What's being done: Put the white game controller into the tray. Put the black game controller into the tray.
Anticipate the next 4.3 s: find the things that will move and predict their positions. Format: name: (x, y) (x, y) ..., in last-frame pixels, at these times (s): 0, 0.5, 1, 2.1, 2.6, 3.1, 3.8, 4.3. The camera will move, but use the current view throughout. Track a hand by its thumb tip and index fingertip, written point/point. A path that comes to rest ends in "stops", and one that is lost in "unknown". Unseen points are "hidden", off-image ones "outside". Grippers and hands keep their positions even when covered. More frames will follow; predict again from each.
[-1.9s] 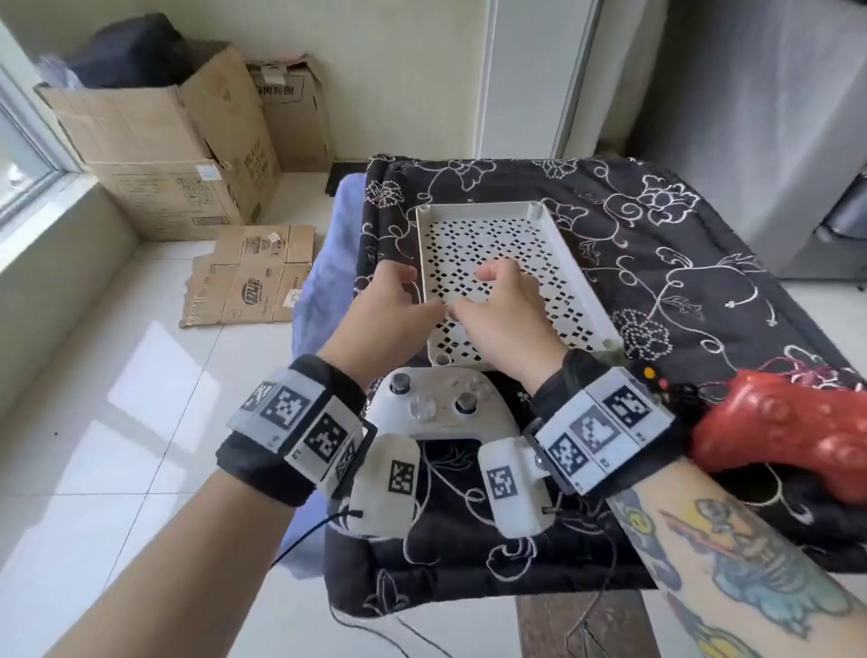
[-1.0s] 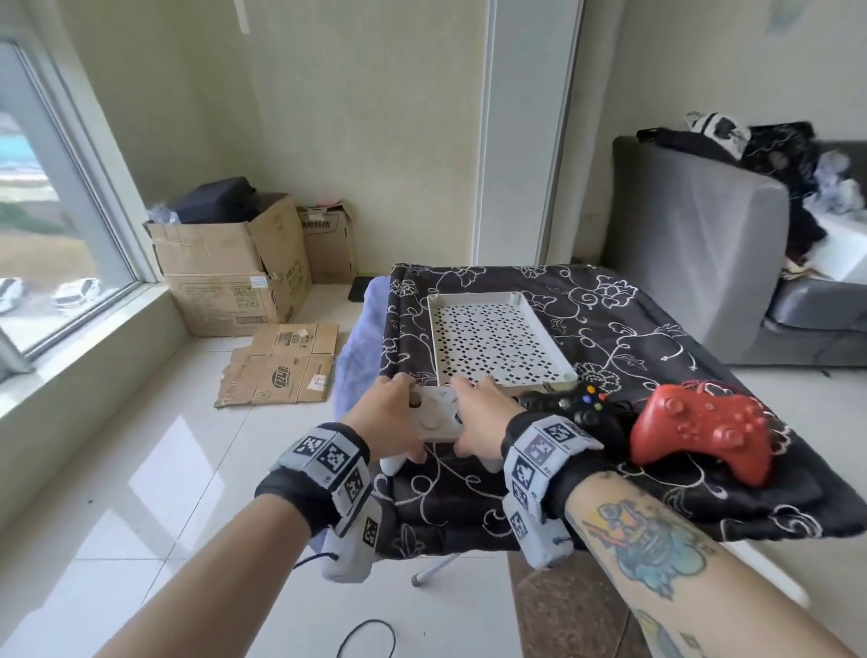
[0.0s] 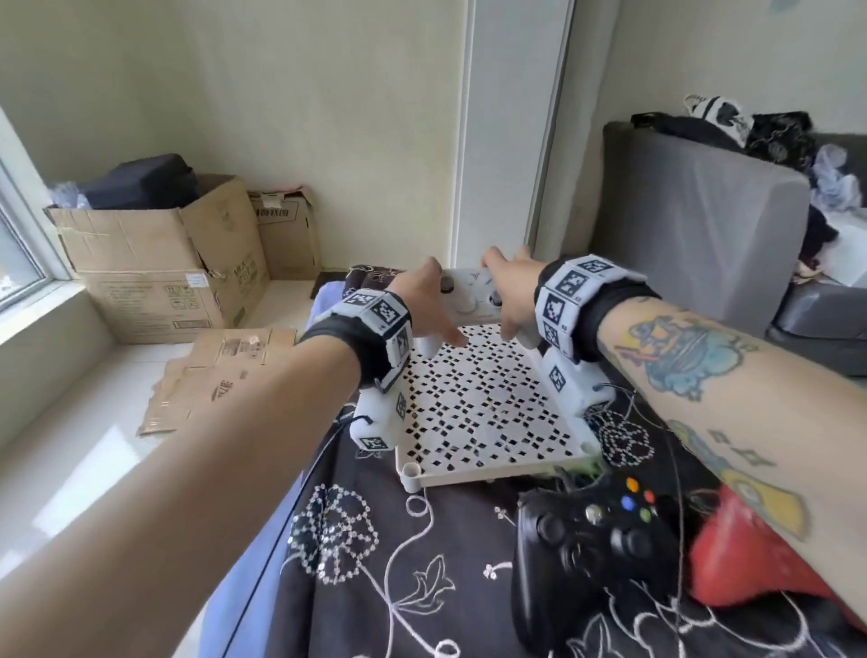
white game controller: (470, 297) (457, 309) (454, 310) (461, 311) stops
black game controller: (599, 535) (599, 535) (599, 535) (599, 535) (577, 533) (569, 527) (570, 519) (548, 503)
left hand: (470, 342)/(437, 284) (455, 341)/(429, 294) (437, 348)/(419, 299) (586, 526)/(533, 456) (574, 637)/(516, 504) (571, 627)/(520, 511) (575, 618)/(569, 529) (530, 596)/(553, 513)
right hand: (508, 342)/(491, 274) (477, 348)/(473, 290) (478, 335)/(484, 290) (626, 526)/(600, 427) (634, 605)/(583, 477) (629, 601)/(580, 485) (617, 607)/(584, 475) (597, 588)/(570, 462)

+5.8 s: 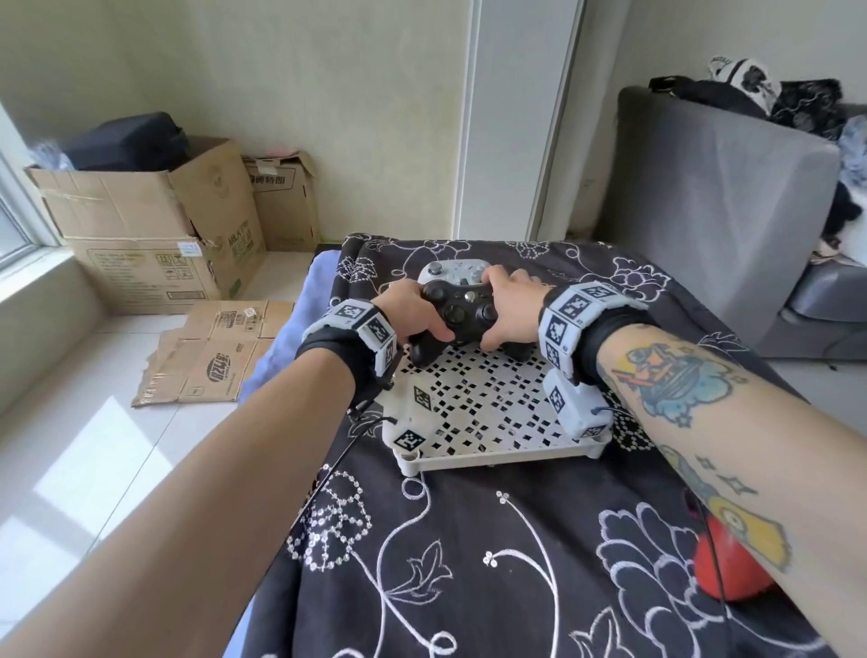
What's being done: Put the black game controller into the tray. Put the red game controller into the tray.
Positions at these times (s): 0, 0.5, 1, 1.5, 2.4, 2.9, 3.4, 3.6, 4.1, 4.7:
red game controller: (729, 564) (729, 564) (729, 564) (818, 526) (688, 395) (479, 347) (468, 356) (467, 355) (473, 354) (476, 357)
left hand: (464, 338)/(445, 317) (444, 322)/(415, 318) (670, 443)/(661, 460) (788, 579)/(719, 527) (663, 432)/(632, 415) (462, 373)/(445, 370) (451, 378)/(433, 373) (451, 380)/(428, 374) (448, 377)/(430, 367) (452, 384)/(418, 360)
right hand: (482, 351)/(491, 283) (513, 344)/(541, 265) (701, 458)/(745, 357) (830, 611)/(843, 446) (704, 473)/(730, 329) (506, 402)/(518, 292) (496, 403)/(500, 300) (496, 403)/(502, 295) (498, 407)/(531, 341) (490, 419)/(535, 341)

